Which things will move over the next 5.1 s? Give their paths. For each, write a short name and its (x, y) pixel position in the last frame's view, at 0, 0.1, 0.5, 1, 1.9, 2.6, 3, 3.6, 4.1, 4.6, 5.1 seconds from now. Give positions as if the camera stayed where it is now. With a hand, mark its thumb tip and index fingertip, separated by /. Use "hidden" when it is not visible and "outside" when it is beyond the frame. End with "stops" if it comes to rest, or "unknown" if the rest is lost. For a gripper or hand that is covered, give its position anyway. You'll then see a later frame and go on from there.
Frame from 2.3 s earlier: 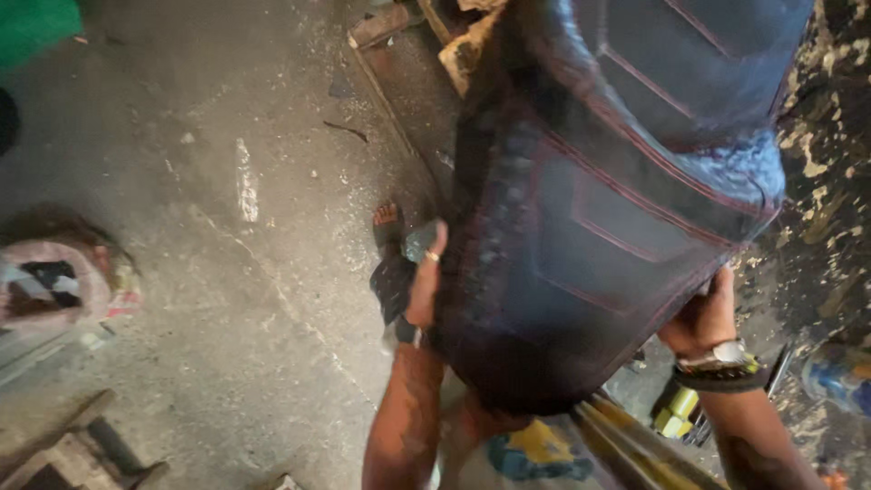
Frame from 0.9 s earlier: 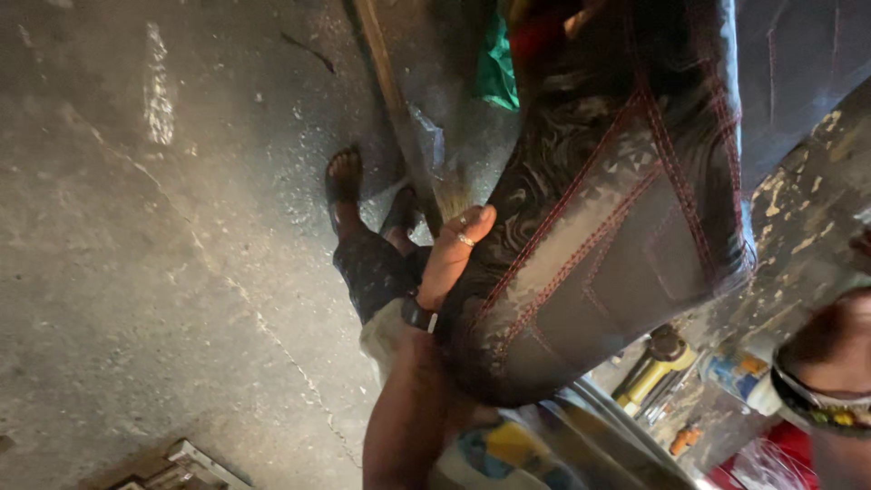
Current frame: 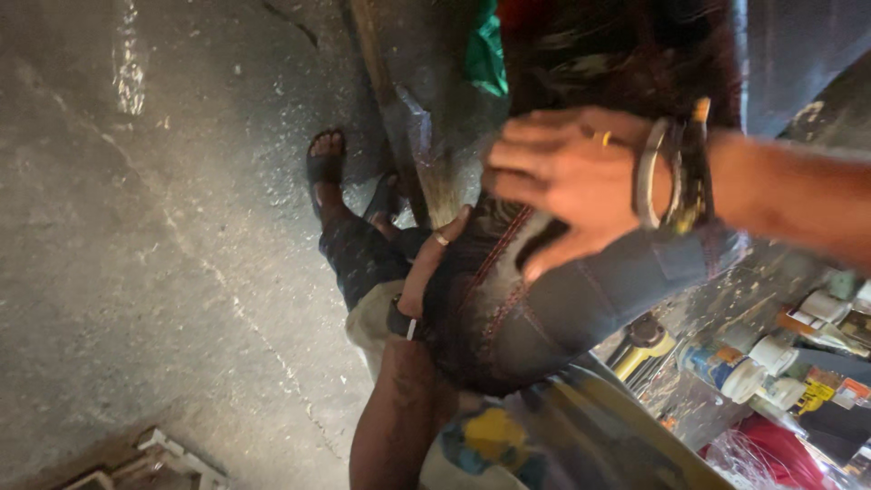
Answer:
black motorcycle seat with red stitching: (633, 150) (625, 142) (631, 141) (641, 150) (650, 138) outside (806, 290) (769, 150) (725, 149) (712, 158) (728, 166)
left hand: (466, 202)/(499, 209) (460, 191)/(501, 196) (479, 182)/(517, 193) (485, 190)/(510, 207) (514, 175)/(518, 205) outside/(849, 456) (844, 483)/(785, 474) (797, 333)/(772, 326) (777, 303)/(750, 292) (734, 298)/(715, 286) (688, 298)/(673, 289)
right hand: (533, 285)/(488, 185) (531, 274)/(497, 172) (537, 270)/(506, 177) (514, 272)/(498, 187) (571, 331)/(545, 227) (714, 348)/(705, 300) (660, 329)/(629, 291) (619, 265)/(596, 243) (590, 296)/(579, 277) (606, 282)/(597, 278) (692, 313)/(700, 293)

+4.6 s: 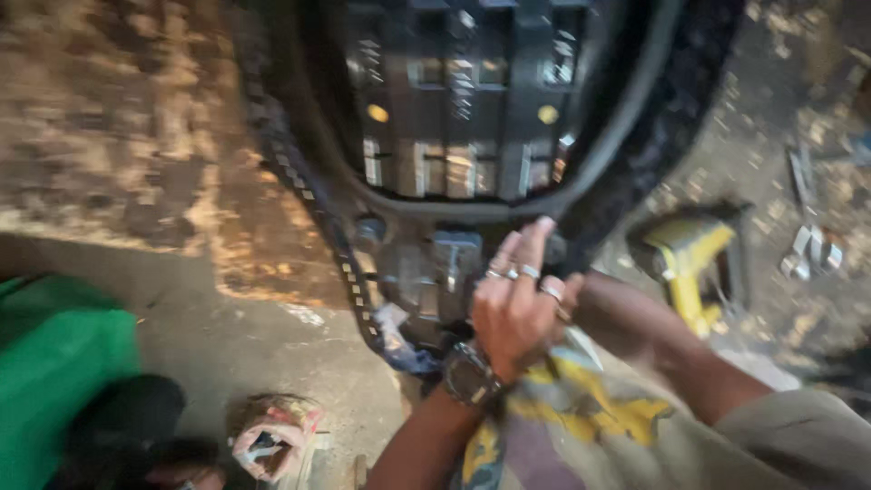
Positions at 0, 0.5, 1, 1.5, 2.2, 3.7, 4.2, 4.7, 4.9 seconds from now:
black motorcycle seat with red stitching: (476, 88) (468, 121) (464, 132) (459, 135) (446, 142) (458, 136) stops
yellow pneumatic staple gun: (690, 265) (690, 265) (690, 265) (690, 265) (692, 251) (619, 331) (609, 330) (615, 343) (612, 340)
left hand: (575, 276)/(546, 279) (584, 258)/(557, 266) (575, 259)/(552, 274) (566, 249)/(550, 263) (558, 253)/(543, 278) (560, 249)/(547, 279) (555, 257)/(539, 281) stops
right hand: (533, 271)/(522, 275) (625, 248)/(605, 230) (603, 234)/(600, 231) (591, 233)/(580, 217) (649, 282)/(716, 239) (620, 380)/(626, 305) (611, 368)/(622, 306) (615, 367)/(617, 313) (611, 375)/(618, 307)

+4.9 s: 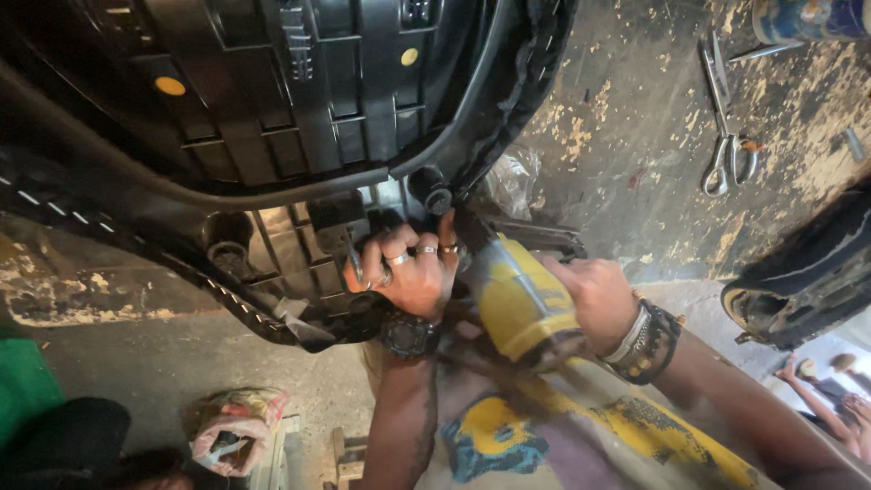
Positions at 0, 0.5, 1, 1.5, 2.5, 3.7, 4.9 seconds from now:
black motorcycle seat with red stitching: (286, 75) (281, 85) (286, 95) (290, 90) (292, 102) (231, 56) (269, 99)
yellow pneumatic staple gun: (524, 294) (517, 287) (529, 304) (512, 293) (516, 312) (560, 239) (543, 335)
left hand: (447, 214)/(429, 248) (445, 245)/(427, 257) (440, 246)/(426, 264) (436, 242)/(422, 263) (434, 248)/(422, 265) (395, 281)/(390, 273) (406, 285)/(421, 253)
right hand: (525, 334)/(526, 257) (520, 330)/(523, 261) (535, 347)/(527, 274) (524, 348)/(524, 261) (528, 372)/(523, 290) (555, 269)/(571, 222) (553, 378)/(534, 312)

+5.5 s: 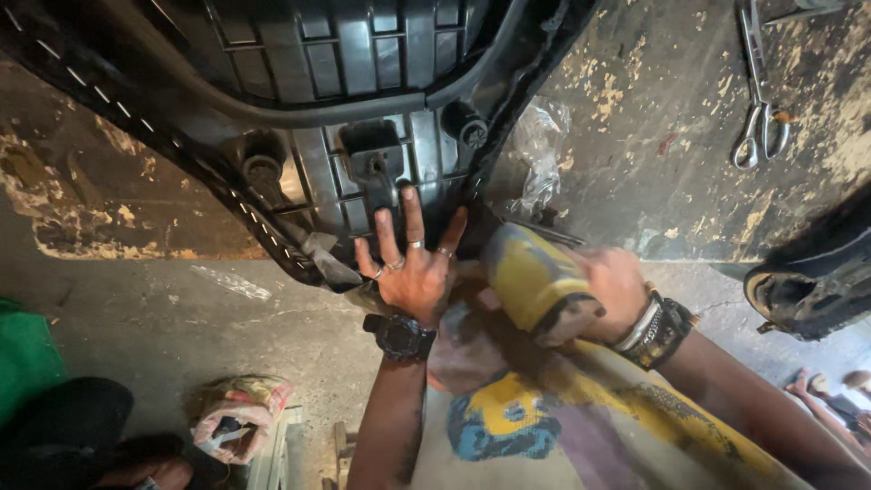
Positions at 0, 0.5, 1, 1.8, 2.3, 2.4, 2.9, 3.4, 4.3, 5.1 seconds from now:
black motorcycle seat with red stitching: (327, 48) (315, 44) (323, 46) outside outside outside outside outside outside hidden
yellow pneumatic staple gun: (536, 279) (546, 293) (512, 278) (606, 181) (580, 187) (574, 187) (588, 190) (602, 185) (611, 211) (611, 211)
left hand: (436, 233)/(459, 205) (444, 242)/(458, 209) (435, 235)/(456, 204) (456, 246)/(456, 197) (460, 246)/(465, 209) (448, 216)/(450, 173) (528, 58)/(503, 33) (554, 41)/(533, 22) (525, 40)/(507, 38) outside
right hand: (543, 316)/(537, 257) (544, 325)/(541, 271) (528, 308)/(527, 262) (615, 225)/(638, 193) (557, 219)/(607, 163) (556, 219)/(604, 165) (568, 223)/(606, 192) (576, 194)/(619, 167) outside (196, 217)/outside

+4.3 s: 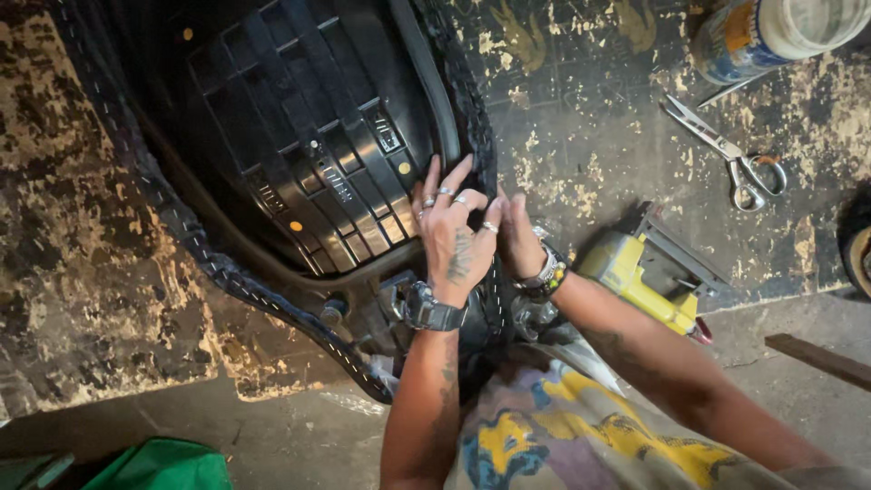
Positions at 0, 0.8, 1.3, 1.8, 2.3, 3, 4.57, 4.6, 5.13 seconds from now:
black motorcycle seat with red stitching: (299, 143) (153, 215) (81, 232) (73, 224) (218, 146) (314, 108) (326, 133) (331, 133) (333, 135)
yellow pneumatic staple gun: (642, 272) (642, 272) (642, 272) (642, 272) (642, 272) (642, 272) (637, 259) (643, 259) (623, 131)
left hand: (497, 204)/(485, 208) (167, 341)/(184, 306) (155, 384)/(166, 363) (172, 376)/(178, 380) (259, 266)/(270, 276) (489, 129)/(474, 136) (515, 132)/(489, 8) (516, 133)/(490, 9) (519, 131)/outside
right hand: (513, 173)/(468, 167) (327, 374)/(194, 279) (202, 450)/(111, 422) outside/(151, 472) (248, 121)/(306, 34) (480, 90)/(454, 66) (622, 296)/(656, 227) (624, 296)/(656, 233) (628, 167)/(636, 133)

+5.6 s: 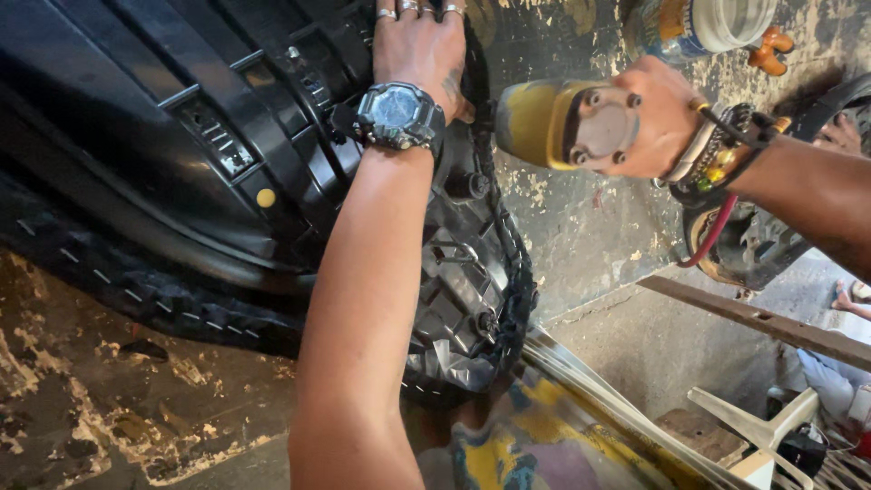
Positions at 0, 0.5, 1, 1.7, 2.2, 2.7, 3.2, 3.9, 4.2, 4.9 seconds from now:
black motorcycle seat with red stitching: (235, 122) (230, 124) (225, 125) (221, 126) (217, 98) (222, 114) (233, 122) (234, 118) (229, 120) (234, 124)
yellow pneumatic staple gun: (561, 125) (537, 140) (577, 160) (532, 174) (584, 198) (566, 206) (527, 213) (573, 220) (559, 223) (552, 206)
right hand: (575, 157)/(589, 127) (539, 161)/(567, 138) (595, 179)/(580, 143) (555, 199)/(563, 152) (615, 208)/(596, 163) (587, 215)/(561, 162) (547, 204)/(546, 174) (591, 215)/(570, 170) (573, 203)/(552, 170) (568, 214)/(546, 170)

